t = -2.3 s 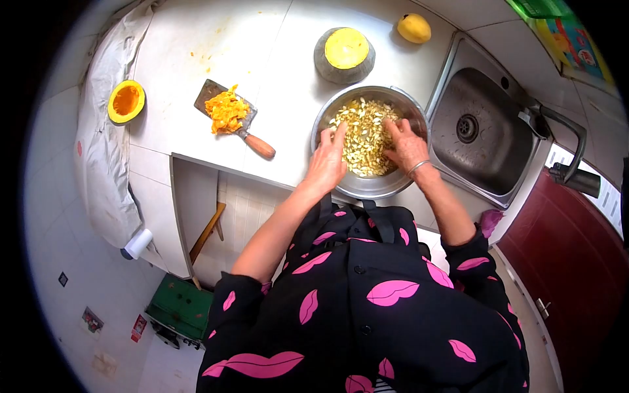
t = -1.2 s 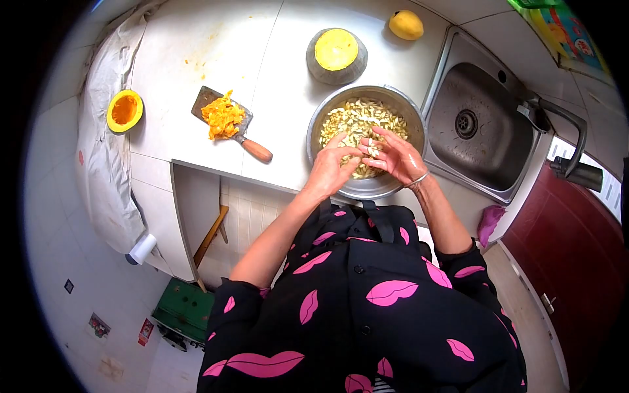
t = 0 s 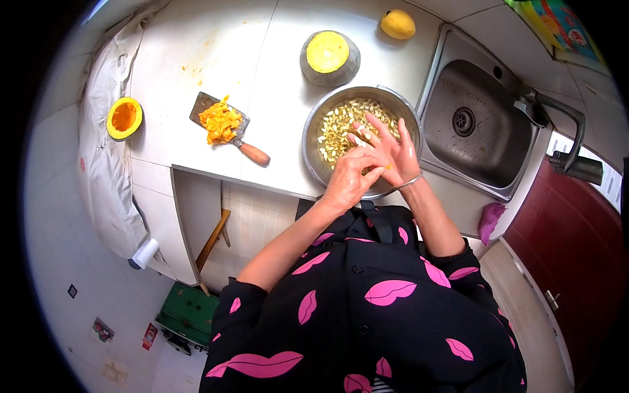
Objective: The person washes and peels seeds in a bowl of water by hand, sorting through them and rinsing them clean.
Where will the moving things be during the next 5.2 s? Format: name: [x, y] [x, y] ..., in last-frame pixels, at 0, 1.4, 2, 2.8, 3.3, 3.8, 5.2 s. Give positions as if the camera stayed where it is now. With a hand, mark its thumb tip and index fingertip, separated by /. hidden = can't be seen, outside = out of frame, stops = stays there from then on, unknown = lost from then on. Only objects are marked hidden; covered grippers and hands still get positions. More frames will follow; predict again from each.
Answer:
bit of orange pumpkin pulp: hidden hidden hidden [371, 134] [374, 144] [365, 148] [211, 121]
left hand: [382, 172]/[380, 164] [208, 131]/[211, 118] [207, 129]/[208, 120] [330, 137]/[330, 134] [356, 144]/[358, 147] [361, 149]/[361, 149] [214, 128]/[213, 121]
right hand: [405, 120]/[366, 116] [381, 152]/[375, 142] [338, 120]/[341, 116] [370, 132]/[372, 134] [382, 139]/[377, 137] [378, 143]/[369, 142] [386, 152]/[382, 132]

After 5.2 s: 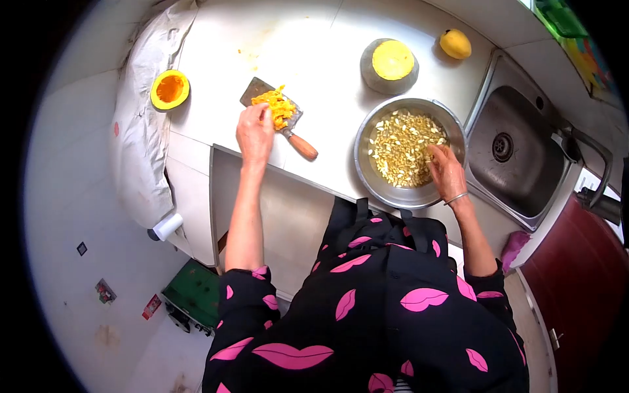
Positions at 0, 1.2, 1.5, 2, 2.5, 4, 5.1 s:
pumpkin seeds: [404, 147] [412, 160] [417, 160] [421, 162] [413, 146] [404, 157] [417, 140]
left hand: [270, 113]/[269, 107] [396, 151]/[403, 152] [402, 163]/[405, 153] [413, 165]/[414, 162] [404, 152]/[404, 151] [381, 151]/[383, 148] [373, 155]/[374, 152]
right hand: [433, 166]/[431, 146] [428, 153]/[416, 152] [426, 154]/[417, 152] [422, 157]/[411, 151] [422, 162]/[417, 147] [413, 144]/[394, 143] [395, 161]/[394, 157]

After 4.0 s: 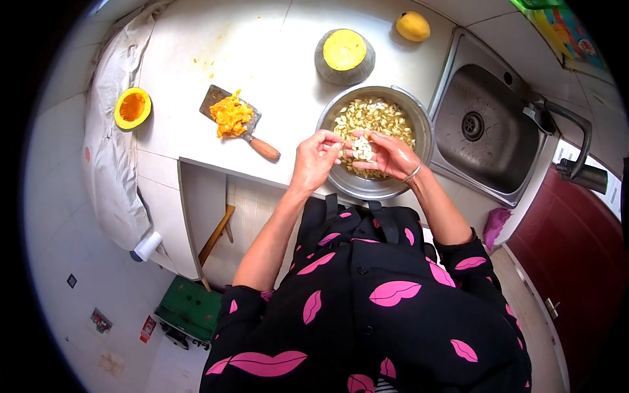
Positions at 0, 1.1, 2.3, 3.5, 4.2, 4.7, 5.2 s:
pumpkin seeds: [362, 148] [368, 132] stops
left hand: [340, 144]/[342, 141] [333, 150]/[334, 146] [346, 140]/[345, 134] [347, 148]/[348, 149] [233, 116]/[232, 110] [232, 119]/[232, 113] [317, 136]/[317, 132]
right hand: [374, 133]/[354, 134] [358, 152]/[358, 149] [371, 118]/[345, 127] [367, 136]/[343, 141] [376, 134]/[361, 138] [383, 155]/[379, 152] [351, 140]/[352, 137]

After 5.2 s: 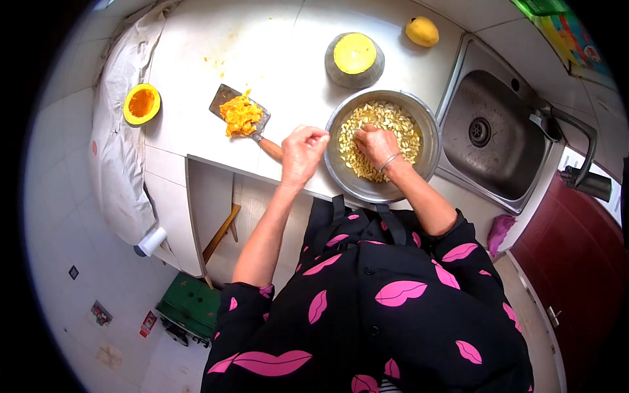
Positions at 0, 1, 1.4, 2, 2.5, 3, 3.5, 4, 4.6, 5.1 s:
pumpkin seeds: [380, 128] [380, 128] [380, 128] [380, 128] [380, 128] [380, 128] [380, 128] [361, 155] [380, 147] [385, 159]
bit of orange pumpkin pulp: hidden [362, 146] [357, 149] [339, 139] [290, 124] [237, 115] hidden hidden hidden hidden
left hand: [325, 137]/[325, 134] [358, 145]/[357, 142] [359, 149]/[357, 142] [337, 135]/[336, 131] [283, 125]/[289, 119] [231, 119]/[233, 114] [320, 135]/[321, 128] [332, 145]/[335, 139] [357, 152]/[352, 130] [362, 149]/[370, 145]
right hand: [359, 143]/[360, 140] [377, 143]/[364, 146] [373, 151]/[359, 148] [378, 150]/[372, 144] [388, 150]/[380, 138] [400, 144]/[397, 135] [359, 135]/[364, 117] [366, 143]/[354, 142] [395, 147]/[396, 133] [397, 143]/[385, 143]

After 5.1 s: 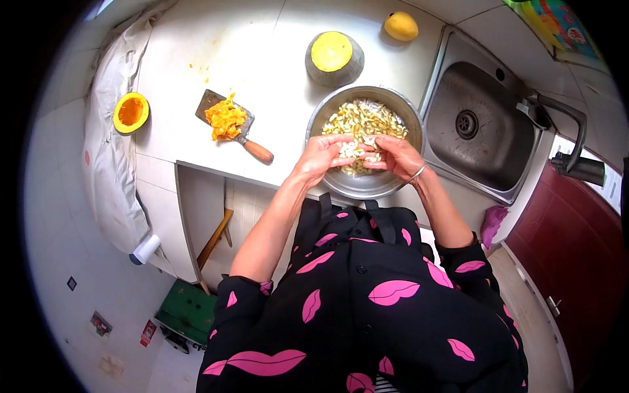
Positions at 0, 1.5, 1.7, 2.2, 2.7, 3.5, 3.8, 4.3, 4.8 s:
pumpkin seeds: [359, 150] [351, 132] [353, 135] [346, 138] [353, 144] [346, 124] stops
bit of orange pumpkin pulp: hidden hidden hidden hidden hidden [366, 121] [362, 123] [356, 127] [360, 141]
left hand: [344, 145]/[352, 141] [344, 130]/[348, 126] [344, 133]/[349, 129] [347, 143]/[350, 134] [349, 144]/[355, 138] [359, 153]/[364, 142] [351, 147]/[351, 142] [341, 143]/[341, 138] [360, 141]/[354, 131]
right hand: [379, 137]/[367, 139] [364, 120]/[355, 120] [368, 123]/[360, 123] [376, 139]/[372, 126] [365, 153]/[367, 147] [373, 152]/[374, 146] [371, 138]/[371, 134] [357, 126]/[357, 122] [378, 118]/[357, 134]

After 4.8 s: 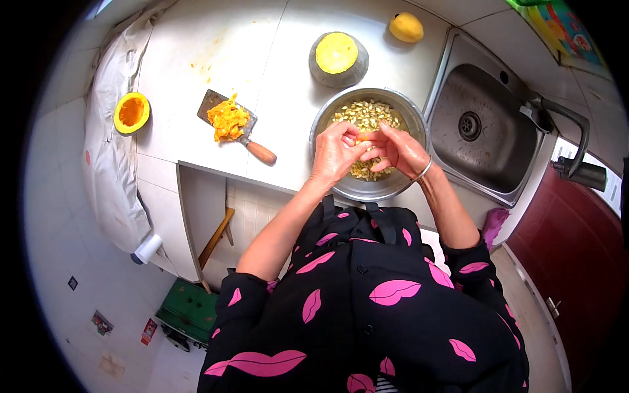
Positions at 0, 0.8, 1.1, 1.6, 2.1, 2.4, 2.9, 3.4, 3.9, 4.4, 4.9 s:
pumpkin seeds: [366, 120] [366, 120] [366, 120] [366, 120] [357, 151] [363, 148] [365, 142] [362, 161] stops
bit of orange pumpkin pulp: [365, 144] [321, 124] [220, 113] hidden hidden hidden hidden hidden hidden hidden hidden
left hand: [364, 144]/[358, 134] [312, 122]/[311, 117] [214, 120]/[218, 113] [246, 120]/[247, 111] [355, 155]/[351, 145] [345, 145]/[350, 141] [339, 158]/[342, 144] [356, 159]/[356, 159] [348, 143]/[361, 148] stops
right hand: [382, 121]/[361, 137] [377, 141]/[375, 139] [379, 140]/[377, 139] [392, 143]/[390, 127] [363, 147]/[362, 153] [378, 138]/[369, 140] [392, 149]/[392, 143] [366, 155]/[360, 157] [379, 157]/[374, 144] [366, 158]/[368, 152] [371, 150]/[372, 149]

